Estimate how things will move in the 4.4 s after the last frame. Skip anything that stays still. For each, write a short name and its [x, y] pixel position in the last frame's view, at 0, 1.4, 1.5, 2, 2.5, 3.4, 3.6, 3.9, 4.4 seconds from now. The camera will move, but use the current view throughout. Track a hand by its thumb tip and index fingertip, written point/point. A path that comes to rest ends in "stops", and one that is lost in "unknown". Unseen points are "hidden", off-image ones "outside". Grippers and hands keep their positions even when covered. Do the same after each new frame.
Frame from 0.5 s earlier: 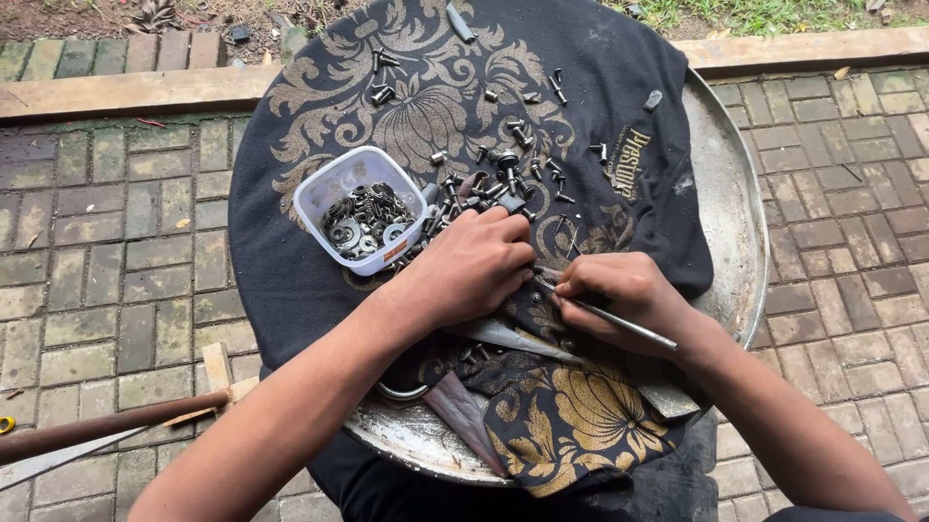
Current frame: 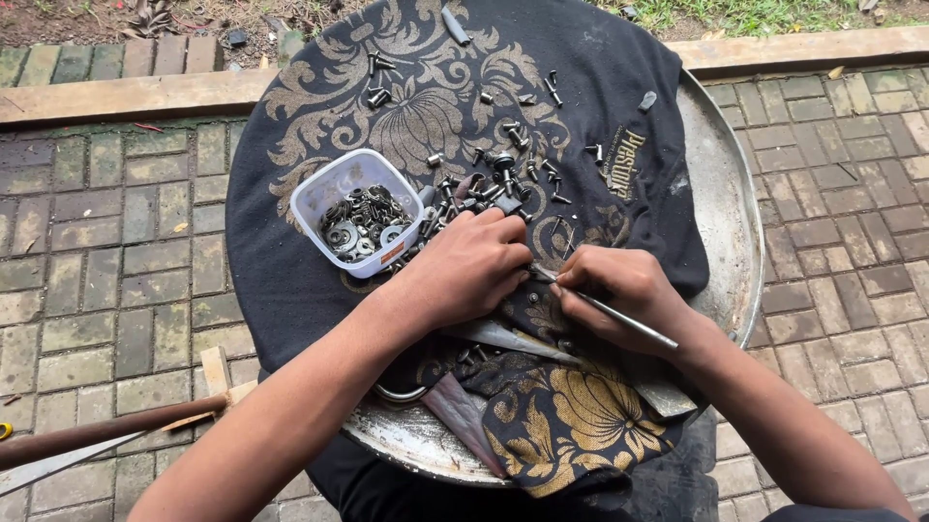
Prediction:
thin metal rod tool: [607, 309] [609, 252] [613, 251] [609, 286] [610, 286] [612, 273] [607, 293] [607, 298] [601, 317]
right hand: [555, 290]/[572, 291] [553, 273]/[556, 267] [555, 269]/[562, 264] [544, 285]/[567, 285] [544, 279]/[568, 281] [550, 266]/[568, 273] [541, 282]/[568, 285] [543, 275]/[567, 281] [541, 282]/[565, 291]

